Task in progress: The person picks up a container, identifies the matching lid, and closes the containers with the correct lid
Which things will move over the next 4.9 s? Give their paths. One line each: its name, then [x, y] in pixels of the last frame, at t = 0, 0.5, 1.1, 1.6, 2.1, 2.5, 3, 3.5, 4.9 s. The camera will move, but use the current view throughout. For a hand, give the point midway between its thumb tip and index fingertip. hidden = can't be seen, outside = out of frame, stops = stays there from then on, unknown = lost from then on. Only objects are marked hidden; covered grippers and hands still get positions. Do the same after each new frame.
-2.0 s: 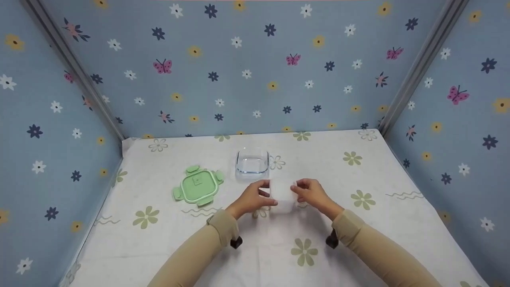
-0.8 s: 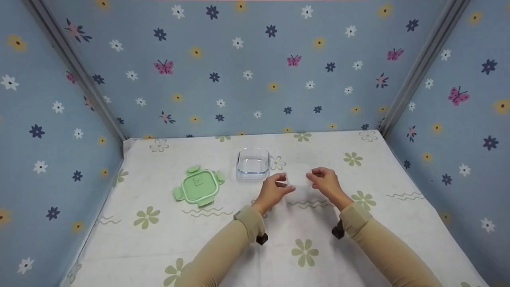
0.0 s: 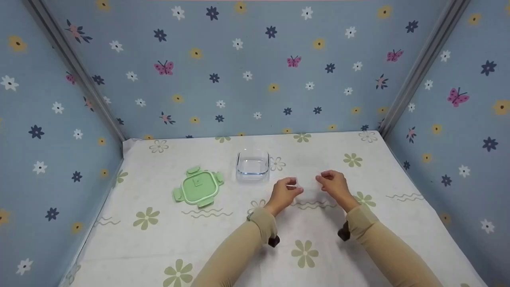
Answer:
left hand: [294, 180] [298, 184] [297, 184] [295, 182] [290, 181] [286, 180] [279, 182] [271, 182] [249, 172]
right hand: [312, 172] [316, 176] [316, 176] [316, 173] [315, 166] [312, 164] [301, 166] [292, 168] [276, 165]

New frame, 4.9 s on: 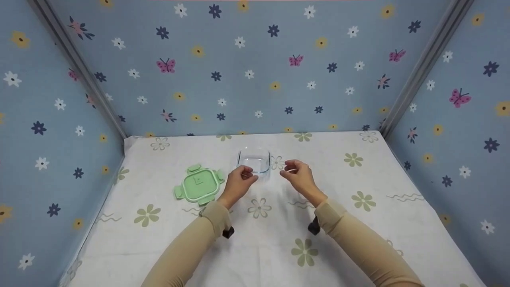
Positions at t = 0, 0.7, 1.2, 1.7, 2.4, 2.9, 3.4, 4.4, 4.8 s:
left hand: [250, 170] [245, 162] [239, 157] [236, 158] [234, 158] [234, 159] [236, 161] [234, 165] [235, 168]
right hand: [277, 164] [274, 158] [272, 157] [269, 159] [266, 160] [263, 162] [261, 165] [263, 170] [264, 172]

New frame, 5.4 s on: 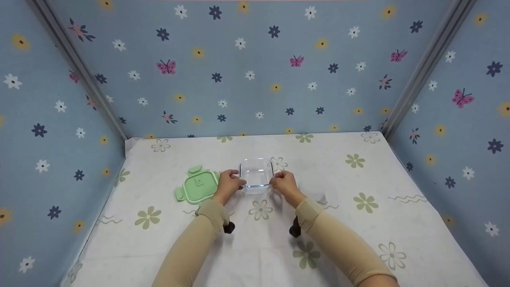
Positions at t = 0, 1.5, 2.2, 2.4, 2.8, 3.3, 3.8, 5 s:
clear square glass container: [257, 175] [261, 186] [262, 195] [263, 197] [264, 202] [268, 207] [268, 211] [269, 211]
left hand: [237, 173] [241, 185] [242, 196] [243, 197] [245, 202] [247, 208] [248, 211] [247, 198]
right hand: [267, 176] [273, 187] [275, 199] [276, 201] [278, 206] [281, 212] [283, 215] [279, 198]

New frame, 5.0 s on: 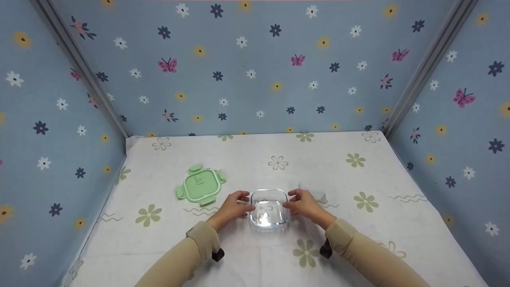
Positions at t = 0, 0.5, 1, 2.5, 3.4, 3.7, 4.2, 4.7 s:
left hand: [247, 197] [248, 195] [249, 196] [225, 176] [206, 173] [198, 174] [193, 175] [185, 175]

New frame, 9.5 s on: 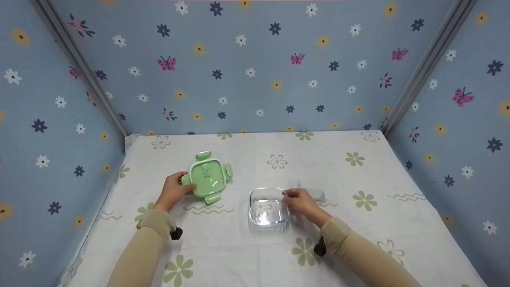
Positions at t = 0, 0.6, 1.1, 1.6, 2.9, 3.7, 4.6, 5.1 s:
green lid with four flaps: [207, 178] [208, 174] [211, 171] [220, 168] [247, 166] [262, 169] [262, 174] [263, 176]
left hand: [189, 176] [190, 173] [193, 169] [201, 166] [228, 163] [242, 166] [241, 172] [242, 174]
right hand: [277, 193] [277, 187] [278, 180] [278, 175] [275, 163] [272, 162] [275, 173] [276, 176]

